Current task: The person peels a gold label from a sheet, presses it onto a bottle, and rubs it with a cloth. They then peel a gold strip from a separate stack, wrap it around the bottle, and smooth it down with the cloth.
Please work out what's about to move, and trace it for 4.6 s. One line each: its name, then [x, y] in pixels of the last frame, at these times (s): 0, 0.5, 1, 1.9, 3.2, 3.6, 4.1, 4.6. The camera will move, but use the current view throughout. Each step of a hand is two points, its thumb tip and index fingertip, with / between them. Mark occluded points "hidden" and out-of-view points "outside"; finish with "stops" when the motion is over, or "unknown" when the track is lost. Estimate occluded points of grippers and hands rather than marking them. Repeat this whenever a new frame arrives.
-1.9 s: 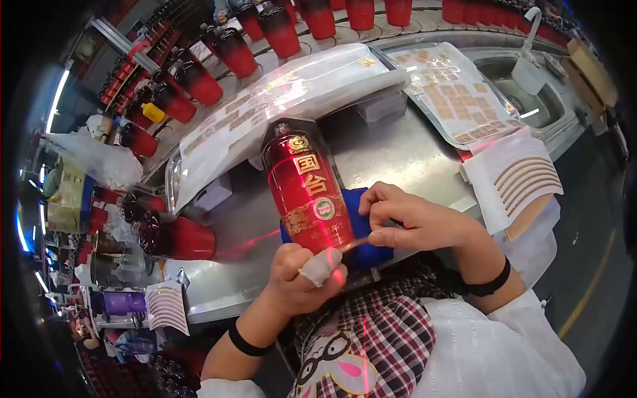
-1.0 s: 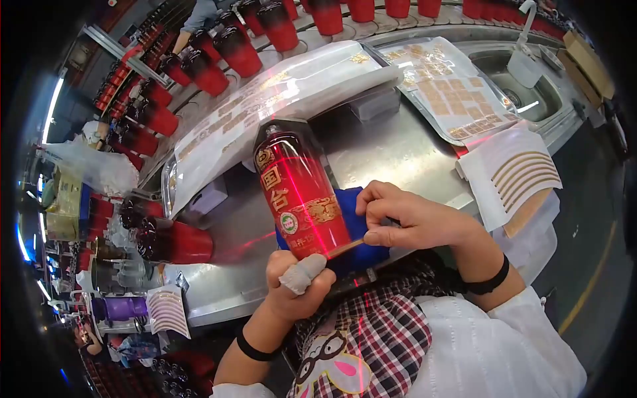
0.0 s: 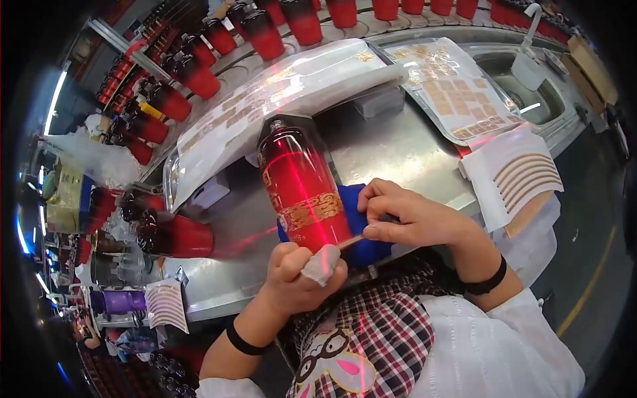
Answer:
thin gold strip: [348, 242] [352, 240] [350, 241] [349, 242] [336, 250] [334, 251] [334, 251] hidden
left hand: [333, 266]/[333, 271] [330, 264]/[343, 268] [333, 263]/[342, 268] [333, 262]/[344, 267] [319, 249]/[275, 212] [323, 281]/[304, 268] [313, 274]/[315, 270] [334, 269]/[344, 266]
right hand: [369, 239]/[382, 231] [366, 240]/[379, 231] [367, 244]/[378, 234] [364, 243]/[374, 234] [349, 252]/[366, 234] stops

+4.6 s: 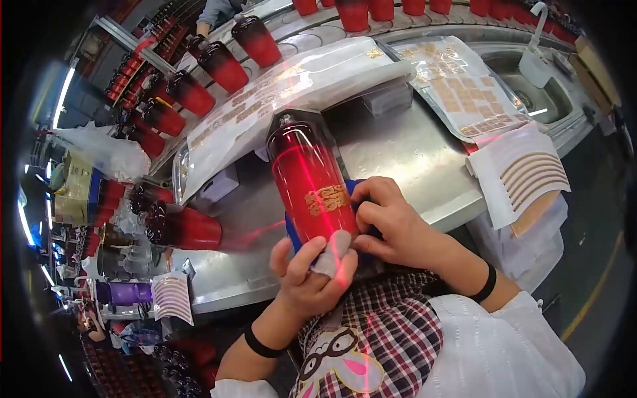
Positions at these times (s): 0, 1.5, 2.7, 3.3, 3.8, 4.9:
red and black bottle: [311, 183] [309, 182] [163, 271] [313, 184] [310, 188] [311, 180]
dark green scraper: hidden [359, 228] [372, 213] [423, 203] hidden hidden
left hand: [339, 262]/[350, 259] [336, 240]/[295, 201] [155, 386]/[278, 262] [338, 243]/[283, 196] [335, 244]/[275, 202] [327, 232]/[287, 192]
right hand: [356, 242]/[369, 227] [356, 221]/[358, 207] [367, 215]/[369, 203] [424, 199]/[414, 174] [501, 86]/[498, 84] [480, 68]/[484, 64]

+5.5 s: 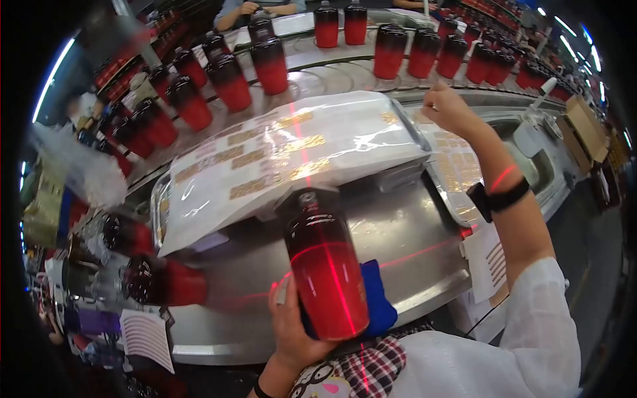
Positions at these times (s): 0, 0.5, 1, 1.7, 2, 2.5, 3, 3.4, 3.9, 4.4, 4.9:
dark green scraper: hidden hidden hidden hidden hidden hidden [324, 214] [325, 298] [364, 220] [293, 218] [365, 325]
square gold label: hidden [322, 273] [323, 269] [321, 261] stops
left hand: [349, 327]/[290, 277] [350, 328]/[289, 278] [310, 274]/[279, 230] [312, 257]/[290, 220] [310, 256]/[290, 220] [312, 259]/[291, 219] [318, 261]/[291, 219] [284, 267]/[276, 235] [312, 281]/[294, 232] [295, 311]/[280, 275] [287, 201]/[308, 201]
right hand: [422, 114]/[428, 111] [333, 261]/[343, 253] [334, 258]/[343, 246] [345, 287]/[335, 255] [344, 285]/[333, 253] [369, 258]/[354, 229] [324, 235]/[320, 217] [335, 292]/[337, 280] [354, 226]/[359, 206] [301, 239]/[306, 224] [364, 334]/[359, 325]

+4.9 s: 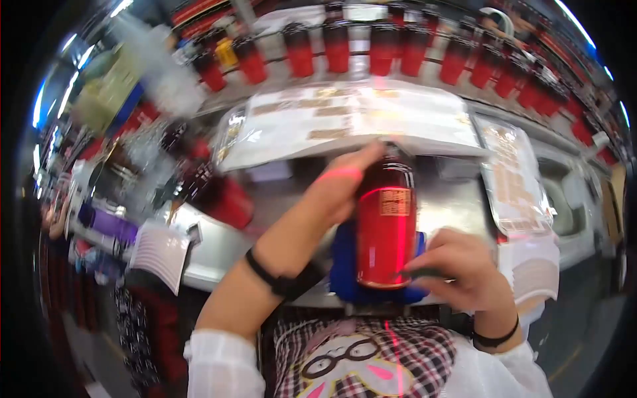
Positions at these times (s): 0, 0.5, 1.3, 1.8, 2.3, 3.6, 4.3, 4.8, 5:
red and black bottle: [385, 221] [294, 318] [169, 324] hidden hidden hidden hidden hidden hidden
red and black bottle: [217, 195] [217, 195] [217, 195] [220, 211] [376, 243] [371, 232] [375, 231] [382, 228] [381, 229]
dark green scraper: [423, 275] [439, 290] hidden hidden hidden hidden hidden hidden hidden
left hand: [379, 147]/[392, 156] [231, 267]/[250, 251] [149, 316]/[143, 321] [208, 252]/[166, 192] [388, 213]/[387, 190] [381, 192]/[377, 179] [392, 190]/[382, 176] [374, 183]/[389, 173] [370, 182]/[386, 172]
right hand: [418, 286]/[420, 272] [446, 299]/[446, 261] [250, 171]/[225, 166] [204, 210]/[203, 197] [429, 211]/[420, 195] [533, 161]/[537, 160] [496, 138]/[499, 137] [495, 147]/[503, 143] [446, 195]/[452, 182]

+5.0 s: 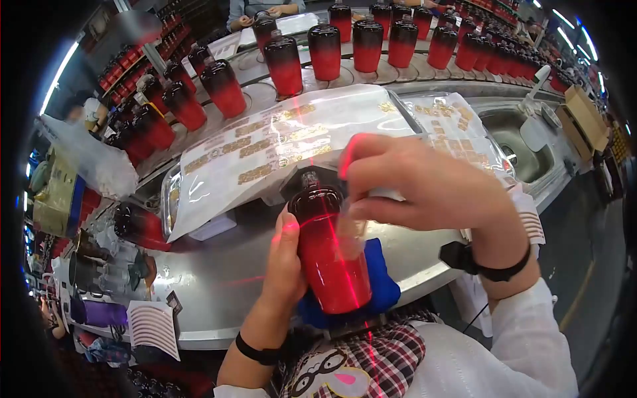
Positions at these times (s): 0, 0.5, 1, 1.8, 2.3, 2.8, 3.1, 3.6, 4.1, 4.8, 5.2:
dark green scraper: hidden hidden hidden hidden hidden hidden hidden hidden hidden [355, 173] [364, 185]
gold label with logo and large characters: [349, 234] [327, 234] [326, 233] [325, 230] [323, 228] [323, 231] [324, 231] [325, 230] stops
left hand: [294, 216]/[312, 196] [328, 247]/[292, 210] [316, 244]/[291, 209] [322, 245]/[293, 206] [327, 245]/[291, 211] [302, 206]/[297, 188] [304, 206]/[300, 191] [307, 203]/[304, 189] [311, 196]/[310, 186] [323, 210]/[300, 178] [349, 274]/[334, 214]
right hand: [359, 212]/[364, 196] [322, 214]/[332, 197] [318, 210]/[330, 195] [315, 211]/[322, 196] [317, 189]/[326, 174] [343, 236]/[327, 200] [342, 234]/[326, 198] [342, 230]/[327, 197] [344, 225]/[332, 194] [343, 166]/[342, 150] [354, 183]/[355, 166]

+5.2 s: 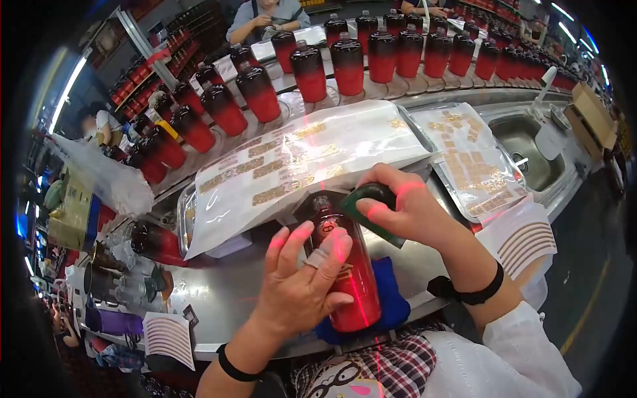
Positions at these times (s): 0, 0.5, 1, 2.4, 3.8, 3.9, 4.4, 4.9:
dark green scraper: [372, 211] [339, 262] [377, 243] [361, 236] [383, 257] [400, 246] [419, 219] [417, 206]
left hand: [357, 296]/[344, 240] [306, 291]/[286, 253] [348, 293]/[334, 243] [333, 284]/[309, 243] [328, 309]/[302, 271] [283, 284]/[273, 257] [212, 186]/[212, 175] [218, 172]/[196, 176]
right hand: [362, 209]/[363, 192] [355, 289]/[355, 280] [373, 231]/[374, 224] [357, 228]/[360, 216] [385, 247]/[384, 236] [400, 237]/[392, 219] [425, 214]/[404, 199] [424, 204]/[402, 187]

